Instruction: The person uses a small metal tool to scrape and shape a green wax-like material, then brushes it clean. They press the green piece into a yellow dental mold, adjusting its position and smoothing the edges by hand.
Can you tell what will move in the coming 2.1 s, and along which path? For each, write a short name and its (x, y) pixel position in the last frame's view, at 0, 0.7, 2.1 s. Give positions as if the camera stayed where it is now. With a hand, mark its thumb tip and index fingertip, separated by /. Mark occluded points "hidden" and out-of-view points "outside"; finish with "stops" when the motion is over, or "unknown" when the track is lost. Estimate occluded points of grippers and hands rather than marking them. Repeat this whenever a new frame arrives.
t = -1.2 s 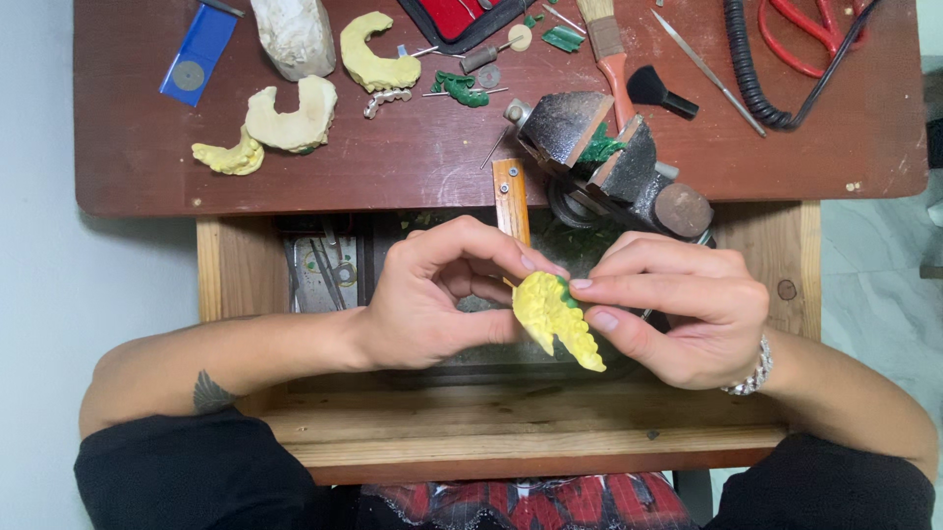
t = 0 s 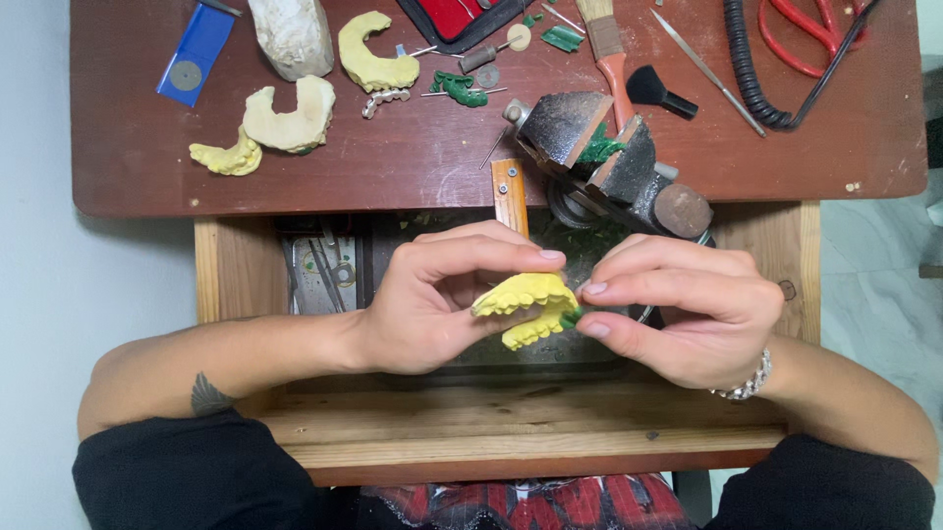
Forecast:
left hand: (528, 317)/(551, 261) (498, 287)/(523, 296) (552, 359)/(551, 302)
right hand: (583, 323)/(594, 290) (558, 346)/(582, 304) (595, 339)/(579, 325)

